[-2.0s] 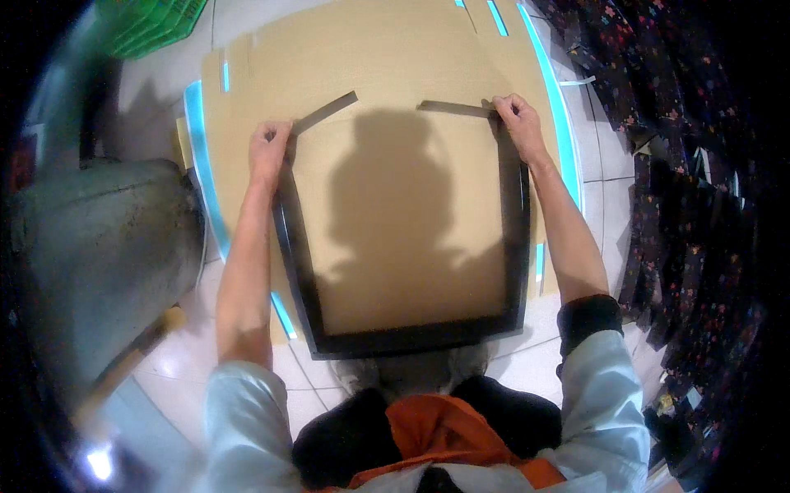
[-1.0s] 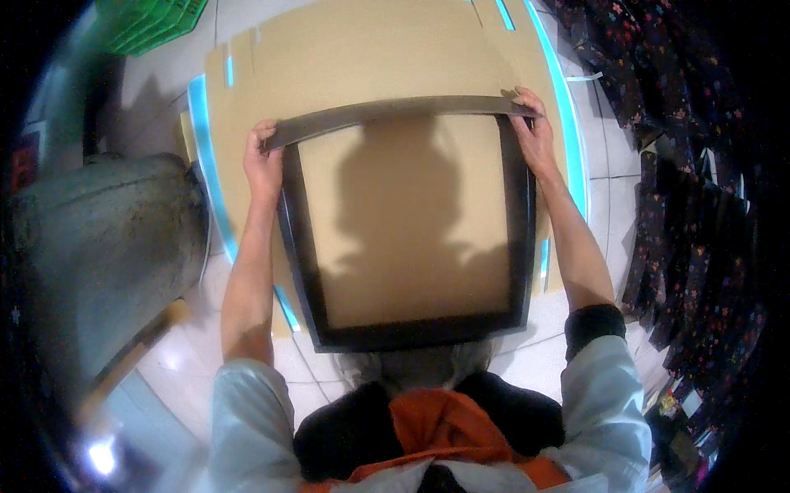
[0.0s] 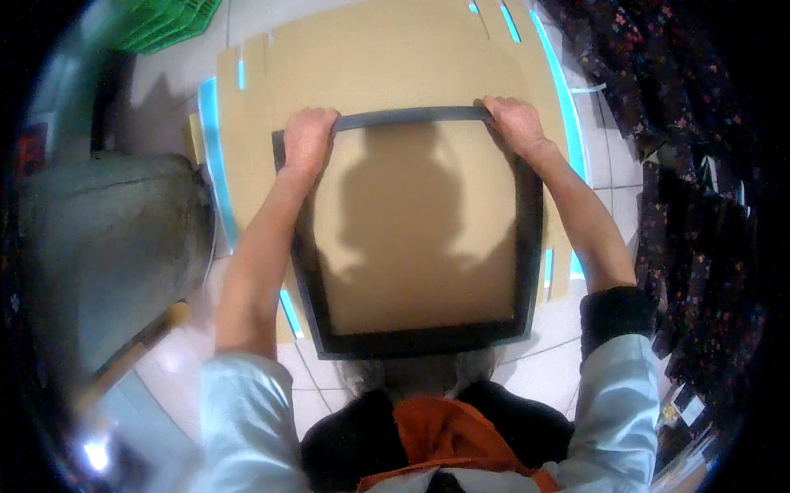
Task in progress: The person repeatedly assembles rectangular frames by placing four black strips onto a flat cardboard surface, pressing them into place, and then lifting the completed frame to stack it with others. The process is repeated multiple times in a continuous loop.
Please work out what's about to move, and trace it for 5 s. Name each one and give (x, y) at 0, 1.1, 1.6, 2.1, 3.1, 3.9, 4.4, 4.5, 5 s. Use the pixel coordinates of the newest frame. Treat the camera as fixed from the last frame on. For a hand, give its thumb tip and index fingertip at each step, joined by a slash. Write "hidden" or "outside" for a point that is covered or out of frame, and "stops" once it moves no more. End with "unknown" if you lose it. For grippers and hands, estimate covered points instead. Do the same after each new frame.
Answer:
cardboard box tray with black floral outside: (415, 219) (409, 224) (412, 213) (408, 197) hidden hidden hidden hidden hidden
cardboard box tray with black floral outside: (383, 59) (383, 59) (383, 59) (383, 59) (383, 59) (383, 59) (400, 162) (393, 163) (397, 168)
left hand: (329, 125)/(333, 120) (316, 290)/(310, 271) (329, 320)/(318, 307) (317, 349)/(275, 320) unknown
right hand: (494, 114)/(486, 102) (511, 252)/(530, 228) (518, 286)/(522, 270) (544, 287)/(553, 258) unknown

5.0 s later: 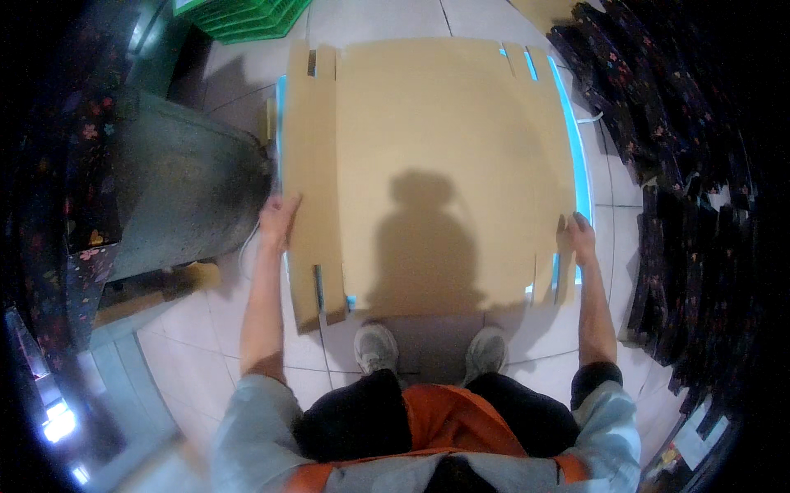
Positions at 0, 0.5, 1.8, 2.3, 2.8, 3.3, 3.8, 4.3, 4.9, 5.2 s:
cardboard box tray with black floral outside: (432, 175) (426, 189) (430, 216) (434, 228) (430, 235) (428, 229) (432, 214) (433, 202) stops
left hand: (292, 197)/(290, 198) (249, 243)/(254, 228) (328, 218)/(320, 210) (325, 269)/(338, 246) (309, 316)/(332, 293) (302, 306)/(320, 294) (302, 296)/(317, 281) (353, 288)/(351, 278) (400, 295)/(421, 288) (441, 291)/(471, 291)
right hand: (569, 218)/(573, 213) (580, 217)/(574, 214) (533, 232)/(545, 221) (536, 254)/(544, 228) (559, 315)/(543, 291) (545, 309)/(537, 289) (545, 288)/(542, 283) (526, 291)/(522, 278) (516, 295)/(511, 283) (514, 295)/(510, 281)

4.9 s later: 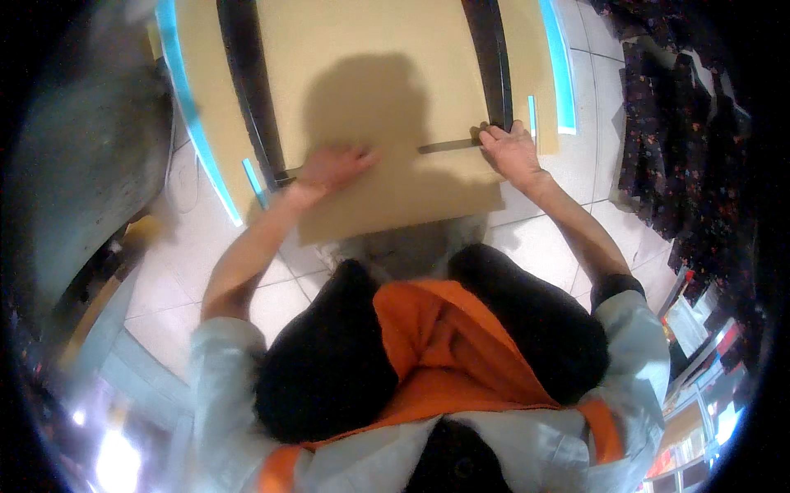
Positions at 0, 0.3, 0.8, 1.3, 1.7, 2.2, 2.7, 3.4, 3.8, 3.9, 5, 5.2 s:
cardboard box tray with black floral outside: (368, 55) (367, 57) (362, 61) (350, 53) (349, 58) (357, 61) (349, 44) (377, 69) (375, 63) (385, 66) (383, 94) (381, 96)
left hand: (352, 164)/(375, 151) (399, 150)/(436, 144) (394, 149)/(432, 149) (394, 150)/(420, 138) (345, 105)/(346, 97) (348, 185)/(339, 164) (323, 192)/(304, 164) (286, 215)/(274, 204) (247, 22)/(227, 29) (264, 13)/(251, 15) (271, 17)/(264, 28) (267, 16)/(260, 23)
right hand: (491, 146)/(483, 133) (489, 146)/(482, 130) (500, 177)/(483, 183) (472, 149)/(459, 130) (466, 137)/(451, 115) (467, 137)/(461, 109) (475, 135)/(469, 102) (521, 171)/(521, 157) outside outside outside outside

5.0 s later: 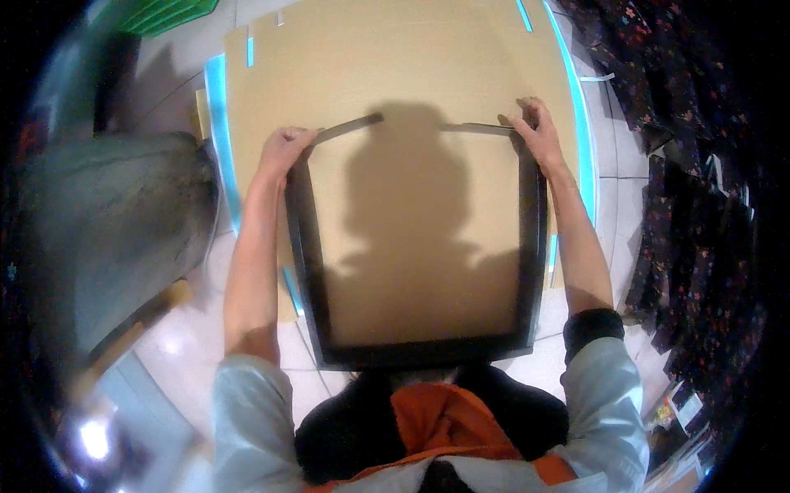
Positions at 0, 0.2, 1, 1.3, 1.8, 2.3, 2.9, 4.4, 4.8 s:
cardboard box tray with black floral outside: (417, 227) (415, 228) (420, 230) (417, 234) (420, 239) (416, 236) (420, 243) hidden hidden
left hand: (314, 131)/(308, 141) (311, 129)/(303, 132) (299, 141)/(293, 135) (297, 164)/(297, 150) (357, 151)/(361, 123) (301, 141)/(312, 128) (282, 289)/(283, 276) unknown
right hand: (510, 118)/(521, 104) (507, 116)/(533, 96) (557, 120)/(537, 114) (527, 154)/(518, 126) (498, 148)/(479, 120) (523, 129)/(511, 118) (565, 245)/(567, 232) unknown

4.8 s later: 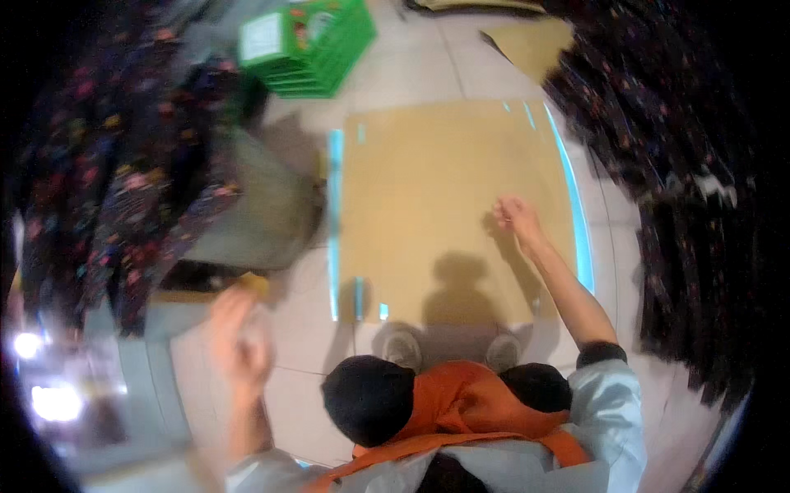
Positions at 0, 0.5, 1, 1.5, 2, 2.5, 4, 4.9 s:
cardboard box tray with black floral outside: (454, 210) (465, 216) (469, 218) (458, 239) (460, 232) (464, 238) (467, 243) (458, 246)
left hand: (255, 324)/(249, 301) (352, 254)/(337, 250) (344, 248)/(334, 249) (339, 273)/(339, 272) (369, 269)/(360, 254) (372, 240)/(372, 247) (382, 235)/(373, 225) (386, 249)/(376, 231)
right hand: (508, 201)/(503, 201) (572, 250)/(582, 243) (582, 234)/(584, 232) (582, 269)/(579, 265) (562, 268)/(569, 245) (567, 244)/(568, 244) (542, 258)/(554, 247) (529, 253)/(539, 236)

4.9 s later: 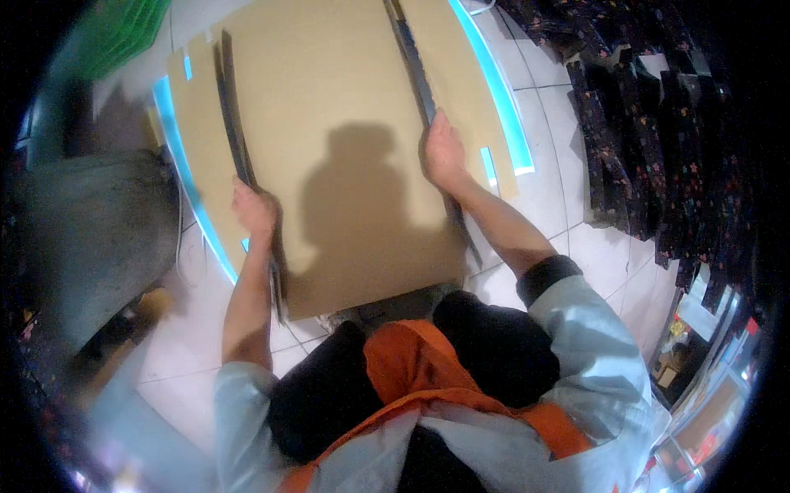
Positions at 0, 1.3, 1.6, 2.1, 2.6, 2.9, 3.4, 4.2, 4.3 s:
cardboard box tray with black floral outside: (339, 154) (334, 143) (328, 135) (336, 120) (343, 128) (342, 134) (343, 131) (338, 131) (337, 128)
left hand: (256, 195)/(235, 179) (253, 274)/(260, 250) (253, 267)/(253, 249) (292, 230)/(296, 224) (369, 212)/(398, 201) (374, 211)/(405, 199) (376, 212)/(403, 204) (335, 240)/(331, 219) (332, 229)/(325, 213)
right hand: (434, 137)/(442, 112) (492, 197)/(480, 178) (479, 173)/(479, 150) (449, 175)/(436, 165) (436, 190)/(424, 183) (452, 191)/(448, 177) (459, 221)/(452, 207) (438, 190)/(422, 171) (434, 196)/(423, 170)

